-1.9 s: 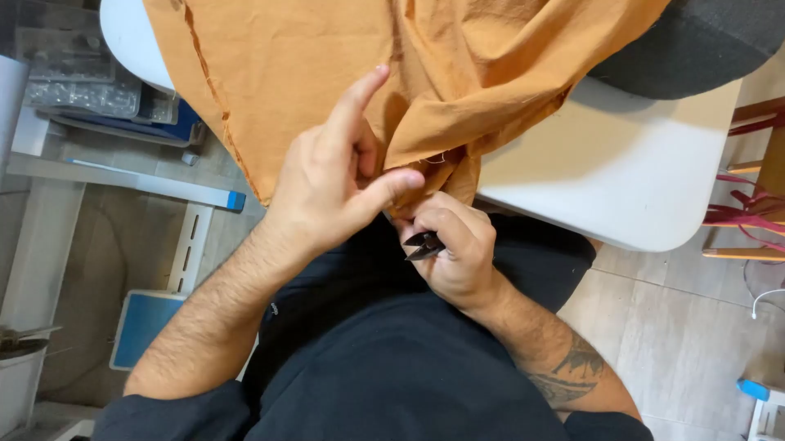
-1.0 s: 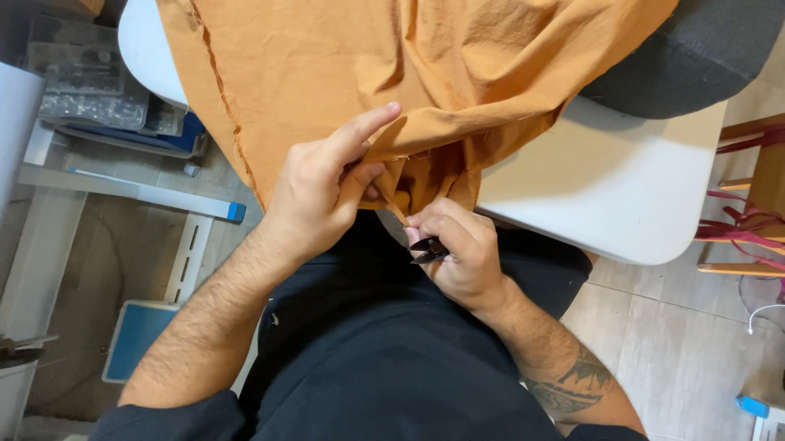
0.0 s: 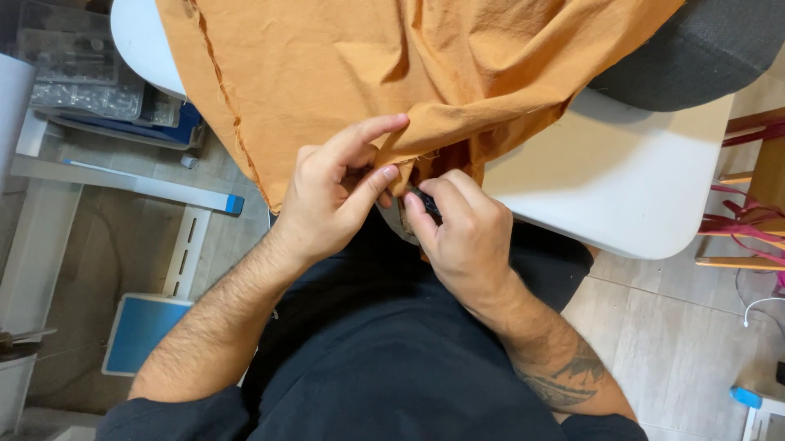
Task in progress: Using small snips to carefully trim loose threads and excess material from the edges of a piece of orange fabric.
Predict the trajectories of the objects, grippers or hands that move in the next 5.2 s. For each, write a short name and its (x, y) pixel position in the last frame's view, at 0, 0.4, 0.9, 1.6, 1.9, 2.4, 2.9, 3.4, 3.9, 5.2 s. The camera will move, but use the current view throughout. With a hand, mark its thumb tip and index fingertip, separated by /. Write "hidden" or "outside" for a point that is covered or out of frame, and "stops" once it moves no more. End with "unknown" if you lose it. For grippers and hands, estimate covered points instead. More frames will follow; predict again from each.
small black thread snips: (426, 205) (448, 195) (435, 227) (407, 267) (402, 268) (424, 238) (414, 212) (413, 210) (411, 258) (405, 208)
left hand: (396, 166)/(406, 120) (383, 160)/(395, 119) (385, 156)/(403, 137) (373, 172)/(389, 96) (383, 171)/(374, 111) (369, 171)/(382, 127) (380, 172)/(388, 129) (380, 176)/(390, 141) (369, 153)/(383, 130) (376, 179)/(392, 138)
right hand: (412, 192)/(422, 189) (431, 180)/(444, 184) (405, 205)/(421, 213) (398, 241)/(404, 248) (399, 241)/(401, 247) (387, 241)/(408, 230) (397, 208)/(408, 200) (398, 203)/(413, 201) (381, 224)/(402, 247) (383, 202)/(397, 195)

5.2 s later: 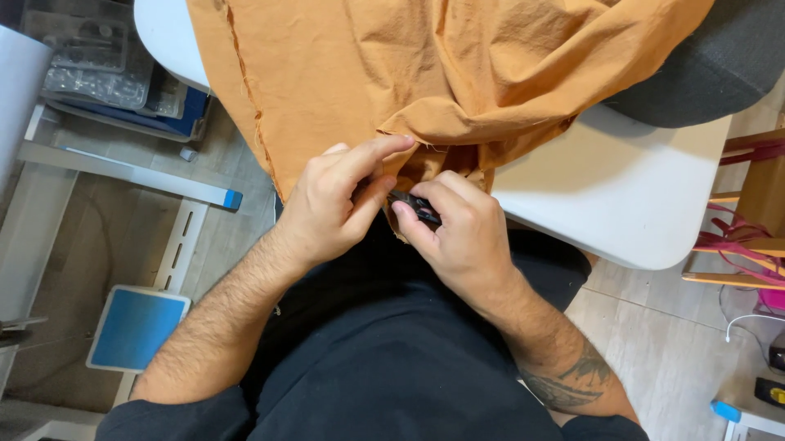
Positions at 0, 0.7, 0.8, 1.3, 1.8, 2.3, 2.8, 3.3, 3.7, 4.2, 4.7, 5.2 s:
small black thread snips: (418, 207) (440, 212) (429, 234) (400, 262) (396, 194) (391, 194) (386, 190) (395, 232) (389, 254) (400, 223) (393, 206) (395, 206)
left hand: (394, 177)/(413, 137) (375, 169)/(396, 136) (381, 172)/(403, 139) (333, 123)/(352, 101) (361, 151)/(381, 130) (366, 155)/(385, 135) (368, 151)/(388, 128) (349, 142)/(370, 119) (387, 175)/(355, 99) (356, 167)/(347, 108) (362, 168)/(353, 116) (365, 170)/(361, 123)
right hand: (397, 199)/(411, 194) (391, 217)/(431, 200) (376, 221)/(417, 223) (367, 242)/(383, 253) (380, 193)/(389, 177) (371, 194)/(385, 178) (375, 187)/(391, 188) (363, 208)/(382, 224) (372, 225)/(387, 238) (370, 232)/(385, 214) (378, 205)/(389, 193) (373, 204)/(389, 195)

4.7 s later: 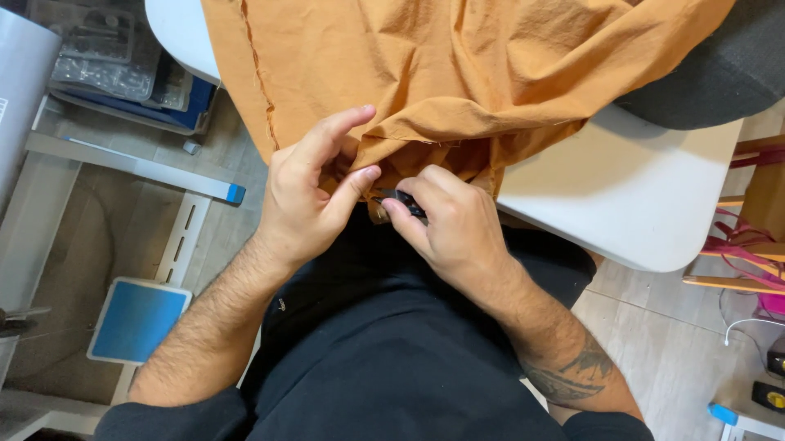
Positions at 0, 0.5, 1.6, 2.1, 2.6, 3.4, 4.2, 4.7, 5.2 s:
small black thread snips: (404, 203) (406, 204) (418, 180) (389, 271) (392, 266) (388, 212) (396, 204) (399, 204) (381, 240)
left hand: (375, 165)/(368, 111) (378, 166)/(375, 119) (368, 159)/(365, 130) (355, 128)/(358, 107) (371, 189)/(320, 193) (336, 167)/(325, 210) (360, 179)/(327, 205) (353, 177)/(319, 205) (331, 152)/(308, 180)
right hand: (388, 202)/(400, 190) (383, 201)/(400, 192) (409, 175)/(430, 189) (365, 233)/(388, 258) (368, 229)/(387, 251) (369, 214)/(385, 196) (370, 201)/(389, 199) (370, 204)/(388, 197) (364, 233)/(363, 232)

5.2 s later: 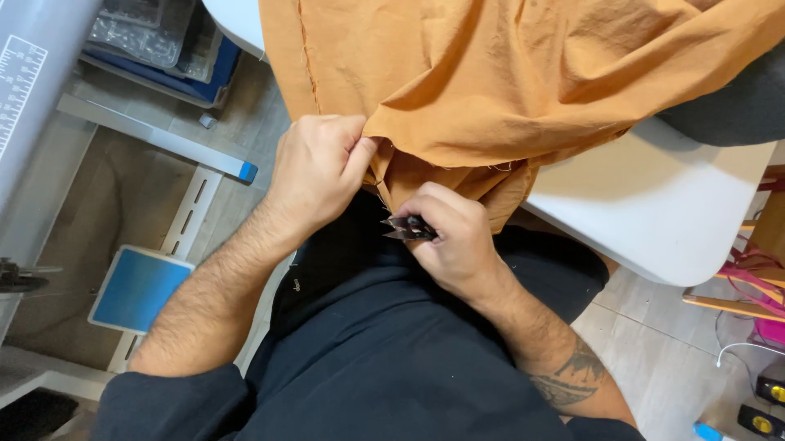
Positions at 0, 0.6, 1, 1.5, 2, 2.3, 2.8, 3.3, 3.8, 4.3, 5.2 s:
orange fabric: (485, 88) (482, 86) (482, 85) (479, 86) (480, 84) (488, 78) (500, 57) (525, 50) (536, 8) outside (574, 25)
small black thread snips: (411, 228) (423, 201) (418, 196) (418, 192) (414, 225) (387, 248) (481, 239) (561, 227) (663, 239) (671, 205) (646, 246)
left hand: (370, 135)/(344, 160) (376, 139)/(360, 164) (380, 148)/(361, 170) (389, 153)/(361, 176) (375, 142)/(362, 172) (363, 99)/(345, 127) (428, 8)/(448, 6) (575, 175)/(674, 43) (619, 121)/(602, 124) (638, 208)/(612, 202) outside
right hand: (393, 220)/(394, 219) (402, 199)/(415, 182) (396, 191)/(408, 180) (395, 187)/(419, 187) (377, 213)/(399, 186) (377, 231)/(375, 229) (456, 216)/(466, 204) (536, 197)/(553, 207) (632, 215)/(647, 222) (641, 184)/(652, 187) (619, 240)/(620, 222)

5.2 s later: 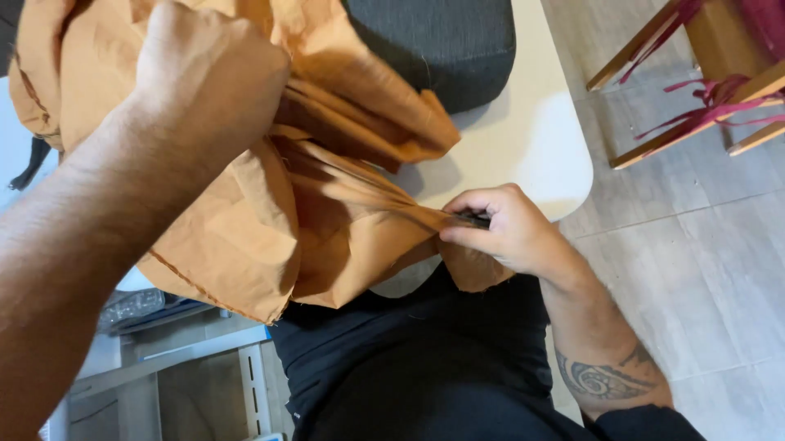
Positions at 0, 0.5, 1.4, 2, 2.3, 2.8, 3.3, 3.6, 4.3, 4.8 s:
orange fabric: (251, 165) (162, 154) (224, 175) (229, 181) (230, 190) (217, 197) (216, 200) (217, 200) (212, 200) (212, 205)
small black thread snips: (469, 220) (504, 157) (505, 220) (505, 93) (511, 163) (429, 227) (454, 248) (445, 233) (429, 235) (406, 227)
right hand: (441, 233)/(439, 217) (465, 162)/(473, 167) (474, 227)/(480, 224) (493, 98)/(492, 91) (478, 153)/(491, 142) (401, 227)/(397, 230) (428, 236)/(428, 243) (424, 231)/(413, 228) (413, 227)/(423, 207) (401, 222)/(405, 209)

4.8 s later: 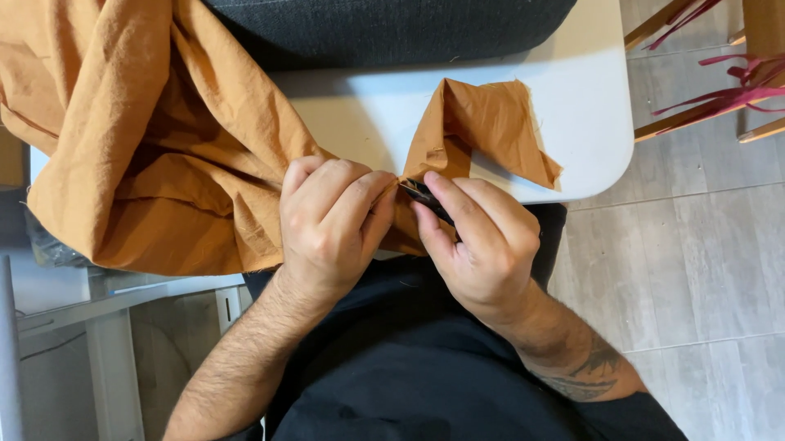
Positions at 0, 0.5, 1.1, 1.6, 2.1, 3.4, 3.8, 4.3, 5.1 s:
orange fabric: (178, 147) (176, 148) (173, 152) (173, 149) (176, 154) (187, 154) (184, 156) (186, 156) (191, 156)
small black thread snips: (428, 200) (424, 197) (402, 190) (440, 195) (464, 207) (485, 185) (430, 205) (415, 196) (478, 189)
left hand: (389, 174)/(387, 183) (387, 177)/(388, 186) (381, 184)/(381, 189) (386, 194)/(386, 191) (381, 188)/(393, 183) (396, 186)/(386, 188) (395, 182)/(387, 192) (392, 184)/(388, 201) (377, 179)/(375, 179)
right hand: (422, 192)/(429, 177) (420, 191)/(427, 174) (402, 194)/(408, 176) (399, 202)/(435, 173) (420, 209)/(449, 192) (445, 170)/(465, 154) (420, 200)/(430, 177) (413, 193)/(422, 176) (433, 175)/(462, 180)

